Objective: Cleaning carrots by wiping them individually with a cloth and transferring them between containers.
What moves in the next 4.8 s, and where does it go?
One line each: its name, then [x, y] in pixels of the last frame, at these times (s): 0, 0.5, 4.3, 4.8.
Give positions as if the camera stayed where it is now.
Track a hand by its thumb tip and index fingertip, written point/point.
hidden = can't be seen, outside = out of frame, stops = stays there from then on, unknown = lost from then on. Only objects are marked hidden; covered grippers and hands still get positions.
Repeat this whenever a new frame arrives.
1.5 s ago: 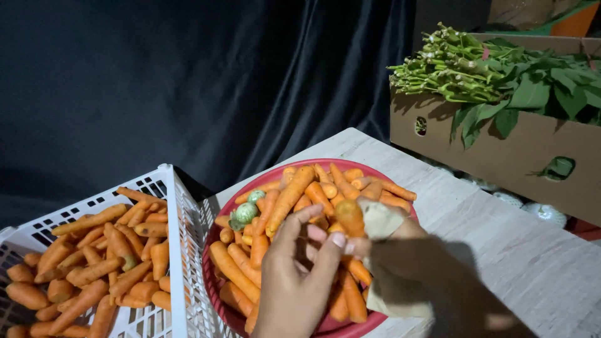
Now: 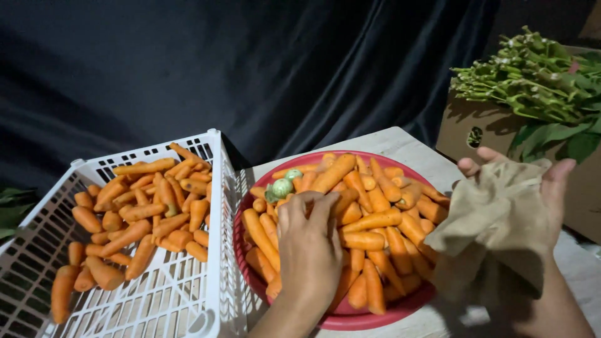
beige cloth: [492, 225] [464, 234] hidden [437, 231]
left hand: [328, 225]/[335, 191] [322, 225]/[324, 210] [192, 202]/[205, 192] [384, 250]/[384, 216]
right hand: [570, 159]/[477, 157] [533, 161]/[449, 164] unknown

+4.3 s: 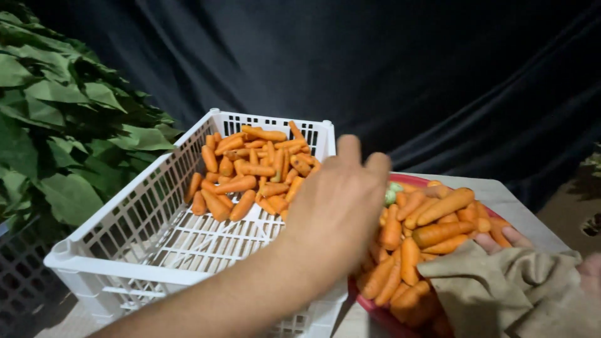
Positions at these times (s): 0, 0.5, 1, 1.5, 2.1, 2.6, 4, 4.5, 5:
beige cloth: hidden [550, 307] [546, 287] [548, 295] [525, 284] [530, 312] [529, 310] [524, 315] [526, 320]
tapered orange carrot: hidden [537, 265] [515, 296] [530, 293] [498, 294] [516, 287] [512, 283] stops
left hand: [354, 185]/[365, 180] [524, 302]/[529, 269] [526, 316]/[517, 283] [539, 331]/[519, 289] [513, 318]/[508, 270] [501, 308]/[510, 276] [534, 307]/[520, 264] [509, 294]/[509, 268] [518, 300]/[511, 268]

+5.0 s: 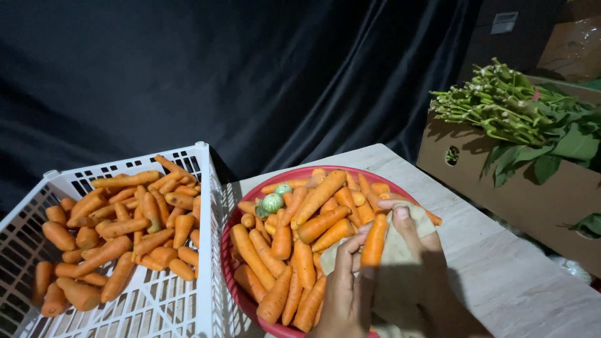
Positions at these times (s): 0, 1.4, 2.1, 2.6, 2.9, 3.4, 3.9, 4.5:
beige cloth: [398, 270] [395, 259] [382, 267] [397, 256] [386, 260] [397, 257] stops
tapered orange carrot: [374, 246] [368, 247] [362, 256] [373, 246] [363, 243] [378, 249] [377, 250] [373, 251]
left hand: [372, 265]/[369, 232] [369, 266]/[362, 230] [370, 269]/[362, 230] [377, 263]/[375, 230] [371, 258]/[368, 227] [382, 266]/[377, 229] [381, 265]/[374, 227] [385, 270]/[374, 232]
right hand: [400, 210]/[380, 206] [419, 206]/[389, 188] [360, 252]/[345, 219] [408, 211]/[379, 198] [378, 252]/[364, 201] [393, 216]/[372, 215] [388, 223]/[376, 215] [382, 224]/[367, 214]

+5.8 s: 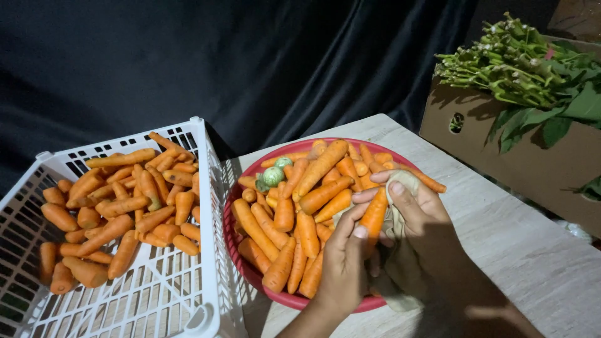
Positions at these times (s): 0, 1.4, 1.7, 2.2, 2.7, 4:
beige cloth: [399, 239] [402, 232] [401, 231] [392, 225] [390, 237] [403, 235]
left hand: [362, 224]/[375, 199] [389, 237]/[379, 227] [380, 232]/[386, 231] [375, 227]/[376, 226] [359, 227]/[366, 219] [366, 222]/[382, 206]
right hand: [393, 183]/[373, 181] [392, 190]/[383, 184] [406, 175]/[380, 177] [373, 197]/[363, 183] [393, 211]/[355, 182] [403, 185]/[379, 171]

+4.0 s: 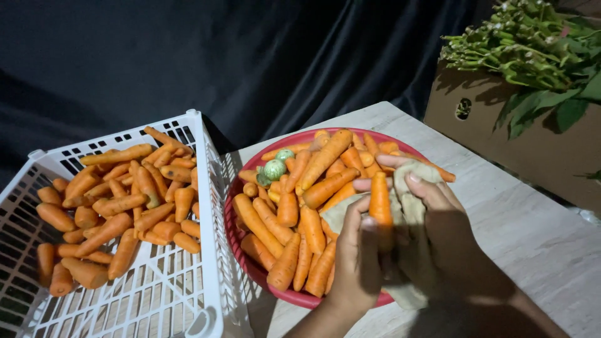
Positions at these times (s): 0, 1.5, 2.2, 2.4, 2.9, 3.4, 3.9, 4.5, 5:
beige cloth: [411, 230] [428, 230] [410, 238] [415, 244] [409, 247] [413, 242] [411, 247] [410, 252] [410, 254]
tapered orange carrot: [380, 208] [383, 239] [381, 214] [396, 220] [380, 208] [384, 216] [381, 213] [376, 212] [375, 216]
left hand: [372, 218]/[388, 200] [401, 243]/[381, 233] [387, 227]/[392, 218] [393, 232]/[399, 219] [396, 226]/[391, 200] [374, 220]/[389, 195] [387, 222]/[389, 201] [384, 221]/[386, 196] [366, 217]/[391, 200]
right hand: [410, 177]/[385, 163] [432, 160]/[400, 163] [379, 199]/[366, 193] [398, 173]/[381, 185] [405, 192]/[376, 157] [406, 174]/[384, 162] [385, 190]/[369, 176] [377, 205]/[360, 186] [385, 204]/[366, 172]

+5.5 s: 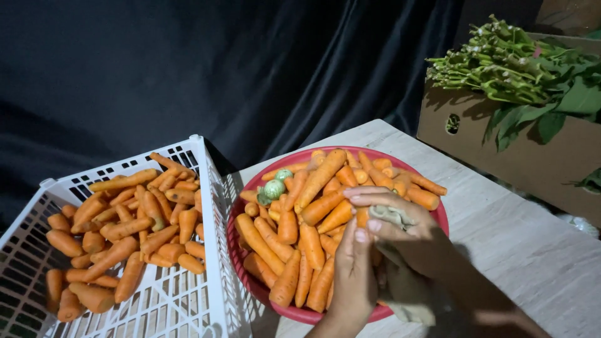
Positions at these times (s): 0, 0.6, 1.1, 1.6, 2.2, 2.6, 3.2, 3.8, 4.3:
beige cloth: [402, 268] [401, 265] [406, 274] [426, 266] [415, 263] [420, 267] [413, 259] [402, 251] [398, 257]
tapered orange carrot: [367, 231] [372, 227] [368, 241] [387, 235] [391, 242] [379, 238] [367, 235] [379, 229] [373, 228]
left hand: [361, 227]/[383, 212] [357, 228]/[365, 202] [352, 228]/[356, 210] [370, 231]/[387, 235] [374, 236]/[372, 275] [355, 228]/[378, 279] [347, 228]/[379, 227] [368, 229]/[390, 218] [372, 232]/[382, 209]
right hand: [366, 230]/[347, 206] [393, 210]/[363, 191] [367, 237]/[348, 219] [414, 188]/[377, 192] [391, 201]/[366, 198] [390, 214]/[359, 211] [417, 185]/[367, 181] [394, 192]/[377, 185] [377, 211]/[363, 196]

